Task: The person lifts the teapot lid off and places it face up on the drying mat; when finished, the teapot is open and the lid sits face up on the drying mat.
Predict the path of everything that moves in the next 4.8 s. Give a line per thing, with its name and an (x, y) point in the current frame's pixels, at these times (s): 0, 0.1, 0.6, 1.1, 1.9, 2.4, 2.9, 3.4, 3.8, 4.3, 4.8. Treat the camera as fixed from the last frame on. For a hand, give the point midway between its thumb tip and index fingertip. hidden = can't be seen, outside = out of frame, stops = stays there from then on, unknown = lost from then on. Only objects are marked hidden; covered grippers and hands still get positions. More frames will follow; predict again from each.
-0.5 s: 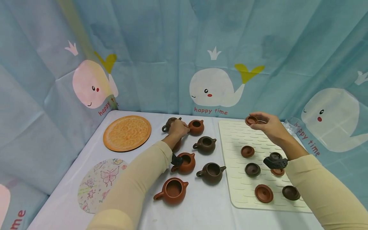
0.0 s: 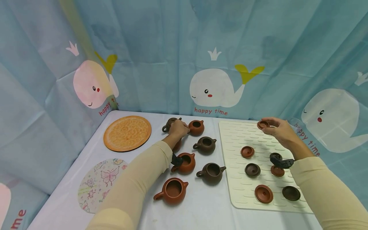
red-brown clay teapot lid: (263, 125) (265, 126) (268, 135) (266, 143) stops
left hand: (185, 129) (185, 129) (185, 130) (186, 130) (185, 129) (184, 120) (169, 118) (162, 123) (162, 125) stops
right hand: (261, 125) (262, 126) (265, 135) (263, 143) (266, 143) (271, 136) (262, 128) (241, 119) (222, 113) (197, 113) (182, 117)

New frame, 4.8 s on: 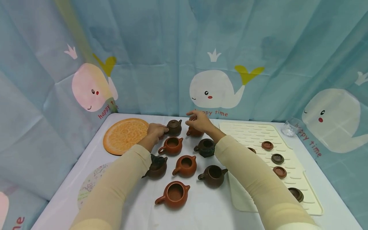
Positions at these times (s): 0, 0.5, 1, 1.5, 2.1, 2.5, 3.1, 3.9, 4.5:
dark brown clay teapot lid: (174, 124) (174, 124) (173, 123) (172, 122) (173, 120) (174, 119) (175, 117) (185, 114) (208, 113)
right hand: (182, 119) (174, 119) (168, 120) (168, 122) (171, 119) (173, 120) (173, 114) (181, 115) (205, 113)

